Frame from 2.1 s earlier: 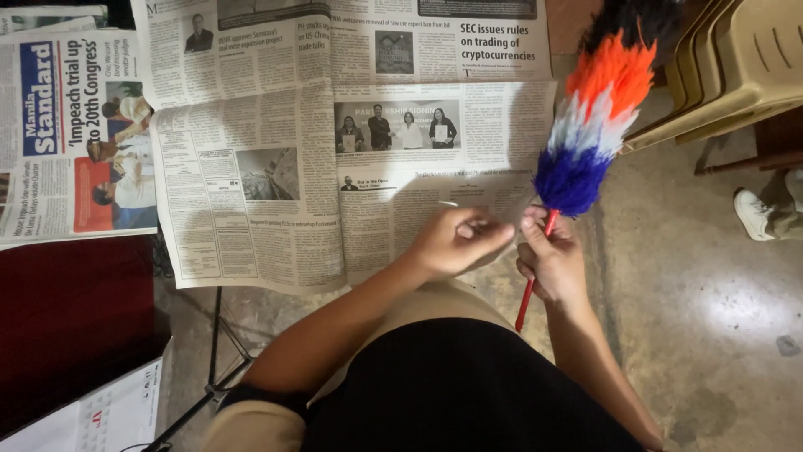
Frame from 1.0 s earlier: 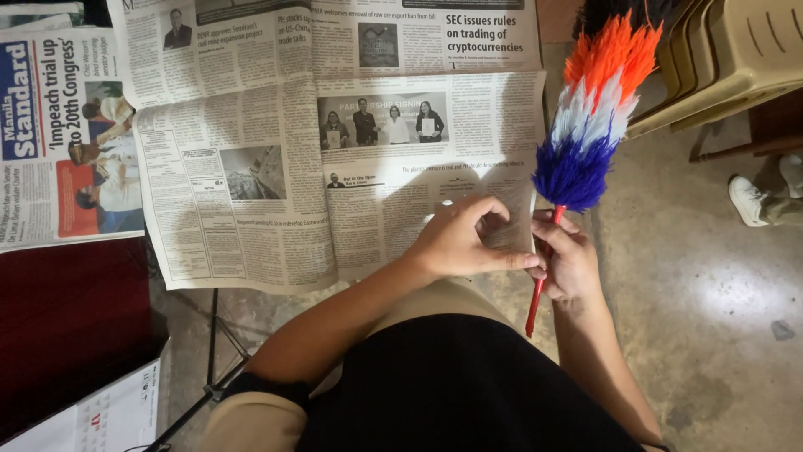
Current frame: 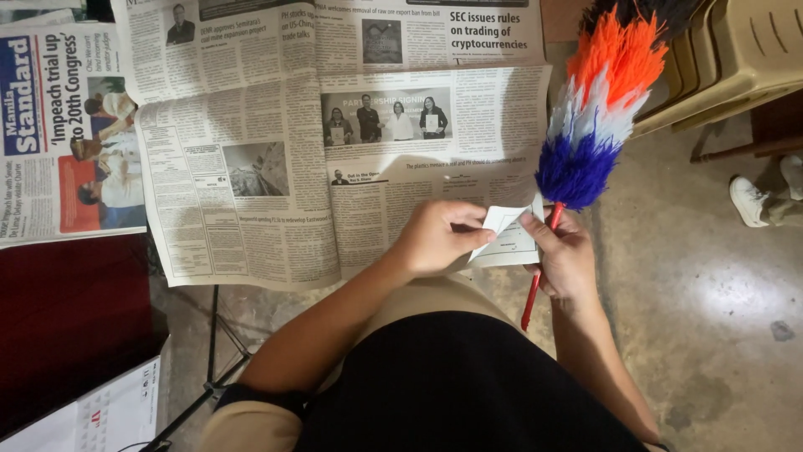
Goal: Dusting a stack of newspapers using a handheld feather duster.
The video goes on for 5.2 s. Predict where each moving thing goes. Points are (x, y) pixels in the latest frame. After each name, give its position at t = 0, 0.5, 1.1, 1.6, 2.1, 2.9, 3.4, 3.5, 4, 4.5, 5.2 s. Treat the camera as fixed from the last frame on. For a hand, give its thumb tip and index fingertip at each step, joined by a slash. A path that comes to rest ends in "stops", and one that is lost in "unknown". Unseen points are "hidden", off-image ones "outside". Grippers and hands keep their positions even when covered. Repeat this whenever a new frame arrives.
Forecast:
multicolored feather duster with red handle: (590, 118) (593, 120) (603, 120) (599, 79) (596, 70) (599, 55) (595, 53) (595, 53) (528, 30) outside (362, 93)
open broadsheet newspaper: (319, 73) (315, 75) (315, 74) (306, 78) (337, 75) (327, 86) (330, 80) (325, 82) (336, 85) (338, 85) (347, 91)
left hand: (494, 237)/(492, 211) (492, 238)/(485, 221) (485, 218)/(474, 240) (401, 177)/(407, 169) (60, 224)/(85, 153) (131, 194)/(139, 194) (131, 160)/(130, 169) (130, 177)/(124, 174) (146, 177)/(145, 184) (150, 175)/(152, 186) (161, 185)/(155, 190)
right hand: (528, 212)/(528, 218) (537, 207)/(533, 217) (544, 195)/(543, 201) (535, 155)/(537, 161) (538, 157)/(536, 160) (554, 150)/(550, 151) (558, 145)/(550, 157) (559, 145)/(551, 155) (581, 143)/(569, 142) (564, 77)/(569, 80) (437, 135)/(440, 136)

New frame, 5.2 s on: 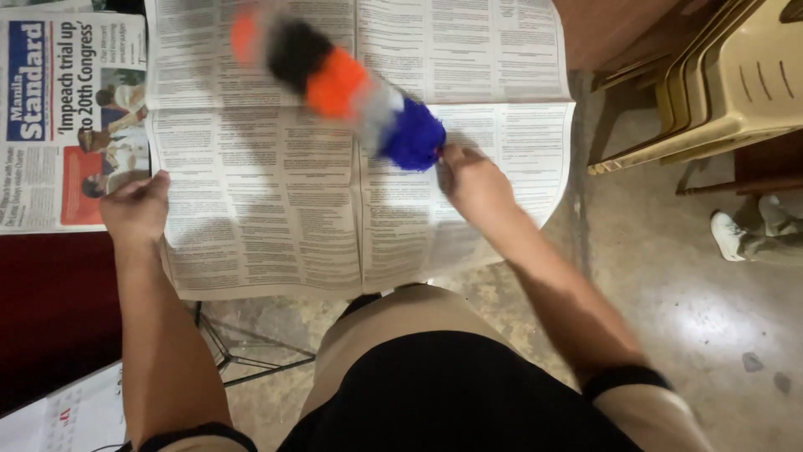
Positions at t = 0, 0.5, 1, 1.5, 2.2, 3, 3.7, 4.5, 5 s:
multicolored feather duster with red handle: (375, 110) (403, 97) (409, 95) (427, 94) (319, 174) (450, 38) (566, 15) (556, 21) (557, 17)
open broadsheet newspaper: (356, 105) (372, 106) (375, 114) (383, 120) (384, 106) (382, 117) (388, 121) (381, 122) (378, 117)
left hand: (162, 178)/(155, 183) (167, 172)/(165, 180) (171, 170)/(168, 177) (181, 174)/(175, 182) (168, 179)/(165, 185) (172, 178)/(166, 181) (171, 183)/(163, 185) (164, 183)/(155, 184) (172, 186)/(150, 184)
right hand: (443, 158)/(446, 158) (464, 157)/(462, 158) (458, 160)/(460, 164) (468, 159)/(463, 166) (445, 87)/(446, 80) (475, 149)/(484, 139) (532, 131)/(520, 128) (514, 137)/(515, 131) (507, 136)/(512, 129)

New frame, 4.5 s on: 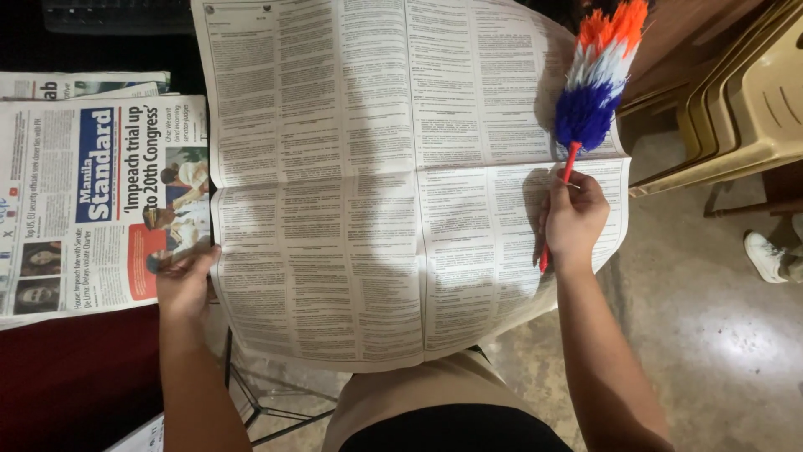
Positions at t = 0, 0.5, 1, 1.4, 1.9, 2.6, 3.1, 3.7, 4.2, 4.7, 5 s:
multicolored feather duster with red handle: (597, 70) (599, 67) (507, 102) (571, 161) (539, 209) (607, 178) (585, 189) (599, 172) (549, 166) (547, 162) (541, 161)
open broadsheet newspaper: (417, 169) (414, 165) (412, 159) (417, 154) (419, 152) (416, 147) (417, 147) (422, 148) (423, 147) (420, 141) (416, 145)
left hand: (214, 248)/(204, 249) (222, 250)/(200, 250) (474, 231)/(458, 191) (478, 228)/(454, 182) (478, 226)/(454, 180) (477, 224)/(453, 178) (479, 224)/(455, 177) (482, 225)/(459, 180) (482, 226)/(460, 180) (479, 222)/(454, 175) (477, 222)/(452, 175)
right hand: (560, 182)/(560, 175) (553, 181)/(556, 173) (531, 215)/(525, 221) (581, 283)/(585, 252) (605, 302)/(596, 294) (620, 283)/(609, 282) (627, 289)/(619, 295) (609, 276)/(598, 282) (559, 274)/(557, 252) (549, 269)/(551, 244) (548, 270)/(549, 242)

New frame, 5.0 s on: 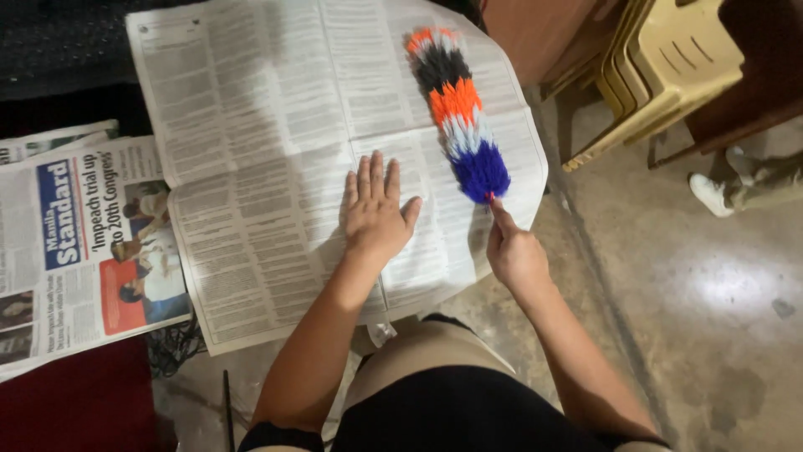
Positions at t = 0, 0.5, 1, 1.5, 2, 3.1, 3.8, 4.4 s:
multicolored feather duster with red handle: (465, 133) (469, 132) (440, 160) (495, 121) (488, 149) (524, 163) (649, 112) (512, 160)
open broadsheet newspaper: (350, 141) (353, 139) (351, 141) (349, 143) (365, 133) (359, 151) (376, 149) (400, 169)
left hand: (421, 197)/(391, 162) (423, 202)/(392, 163) (421, 204)/(391, 166) (446, 232)/(442, 223) (541, 255)/(530, 257) (522, 273)/(524, 265) (507, 242)/(510, 246) (445, 256)/(461, 230)
right hand: (495, 227)/(492, 203) (498, 227)/(494, 202) (499, 241)/(483, 214) (529, 213)/(519, 195) (549, 223)/(538, 219) (590, 237)/(575, 233) (642, 229)/(623, 219) (527, 247)/(507, 243)

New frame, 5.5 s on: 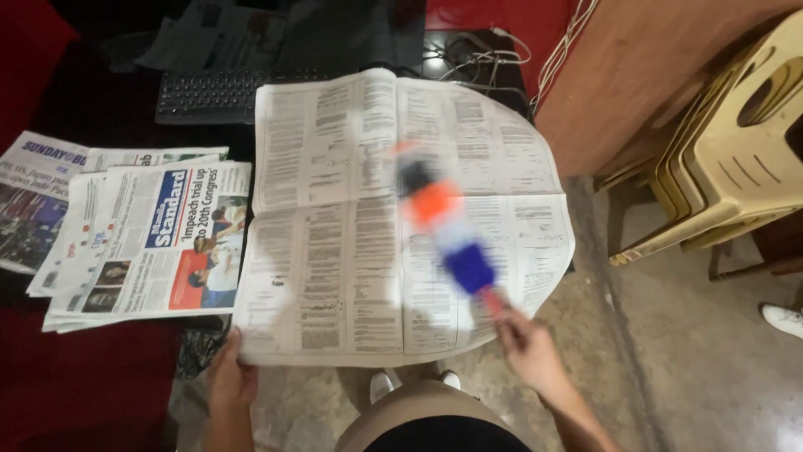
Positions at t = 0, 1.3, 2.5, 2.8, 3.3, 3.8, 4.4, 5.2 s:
multicolored feather duster with red handle: (450, 235) (431, 214) (341, 222) (442, 120) (388, 149) (499, 185) (593, 252) (588, 255)
open broadsheet newspaper: (399, 198) (420, 196) (426, 189) (425, 187) (424, 189) (426, 188) (423, 193) (423, 186)
left hand: (232, 336)/(241, 330) (256, 339)/(257, 339) (257, 337)/(259, 335) (261, 332)/(263, 328) (254, 329)/(257, 326) (256, 322)/(259, 320) (272, 306)/(247, 302) (516, 345)/(510, 346)
right hand: (500, 324)/(495, 298) (480, 295)/(477, 273) (426, 258)/(425, 256) (467, 202)/(470, 193) (433, 211)/(432, 203) (527, 276)/(526, 256) (594, 341)/(593, 329) (593, 353)/(597, 342)

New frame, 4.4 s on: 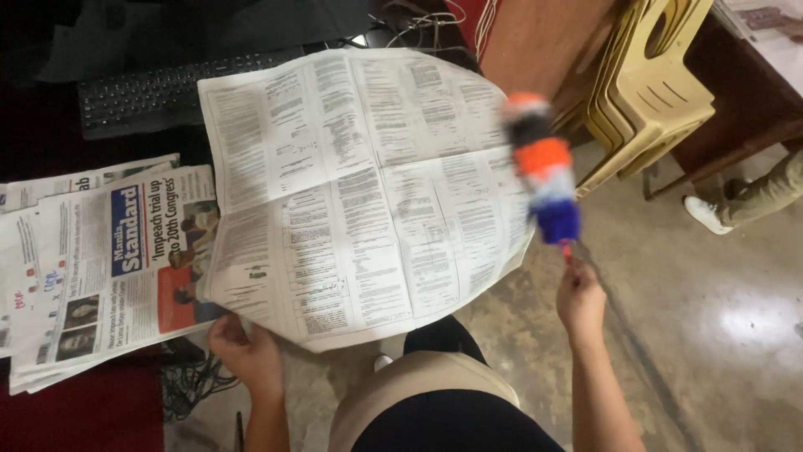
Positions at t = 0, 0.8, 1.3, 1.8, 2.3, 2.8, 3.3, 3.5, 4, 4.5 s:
multicolored feather duster with red handle: (551, 188) (546, 193) (612, 190) (605, 181) (595, 184) (610, 185) (482, 192) (482, 189) (483, 191) (417, 214)
open broadsheet newspaper: (380, 168) (381, 159) (382, 161) (372, 170) (375, 167) (378, 167) (378, 175) (365, 176) (372, 174) (372, 174)
left hand: (255, 315)/(226, 317) (501, 291)/(495, 294) (505, 286)/(506, 267) (478, 266)/(474, 271) (477, 277)/(469, 262) (467, 265)/(460, 251) (320, 292)/(313, 286) (300, 344)/(281, 306) (197, 339)/(210, 331) (230, 326)/(231, 328)
right hand: (568, 270)/(565, 259) (569, 281)/(570, 270) (613, 290)/(614, 281) (605, 283)/(606, 275) (597, 284)/(597, 274) (601, 284)/(605, 274) (520, 271)/(510, 254) (528, 269)/(518, 248) (528, 266)/(520, 249) (499, 289)/(488, 274)

